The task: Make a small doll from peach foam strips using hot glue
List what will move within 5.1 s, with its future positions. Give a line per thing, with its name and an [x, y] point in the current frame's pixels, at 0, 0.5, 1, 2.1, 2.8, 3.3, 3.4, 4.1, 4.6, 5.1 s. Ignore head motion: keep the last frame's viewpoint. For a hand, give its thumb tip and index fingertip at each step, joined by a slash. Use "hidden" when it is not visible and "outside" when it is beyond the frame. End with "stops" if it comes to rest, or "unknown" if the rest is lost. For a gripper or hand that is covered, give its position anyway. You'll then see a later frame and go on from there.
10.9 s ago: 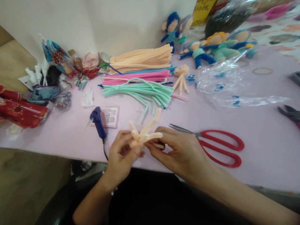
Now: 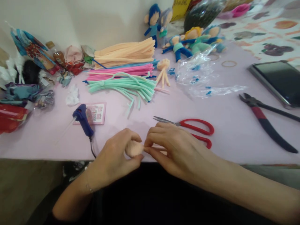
peach strip doll with round head and long strands: [142, 149] [142, 151] [137, 150] [142, 156] [142, 154] [141, 153] [141, 153] [142, 151] [143, 151] [140, 149]
left hand: [138, 153]/[140, 143] [141, 151]/[135, 131] [138, 148]/[129, 128] [141, 154]/[136, 152] [144, 153]/[135, 148] [146, 150]/[137, 146] [146, 149]/[137, 147] [144, 149]/[136, 146] [146, 149]/[137, 149] [143, 146]/[135, 148]
right hand: [147, 144]/[147, 151] [143, 144]/[143, 154] [139, 148]/[138, 154] [145, 150]/[146, 157] [147, 148]/[145, 155] [147, 147]/[147, 156] [147, 147]/[147, 156] [149, 143]/[149, 151] [149, 144]/[149, 152] [147, 146]/[141, 151]

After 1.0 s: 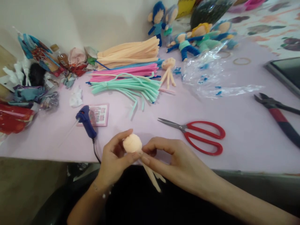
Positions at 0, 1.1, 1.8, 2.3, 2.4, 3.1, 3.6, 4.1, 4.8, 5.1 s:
peach strip doll with round head and long strands: [140, 154] [145, 160] [145, 159] [145, 157] [145, 158] [146, 155] [147, 155] [143, 153] stops
left hand: [141, 152]/[131, 131] [145, 158]/[139, 156] [147, 157]/[138, 152] [150, 154]/[140, 150] [150, 154]/[140, 150] [147, 153]/[140, 150] [149, 153]/[140, 153] [146, 150]/[138, 152] [144, 150]/[140, 150] [144, 150]/[140, 152]
right hand: [142, 152]/[142, 158] [148, 154]/[149, 162] [150, 152]/[148, 160] [150, 151]/[150, 160] [150, 151]/[150, 161] [153, 147]/[152, 156] [153, 148]/[153, 156] [150, 150]/[145, 156] [149, 149]/[147, 157] [152, 149]/[151, 158]

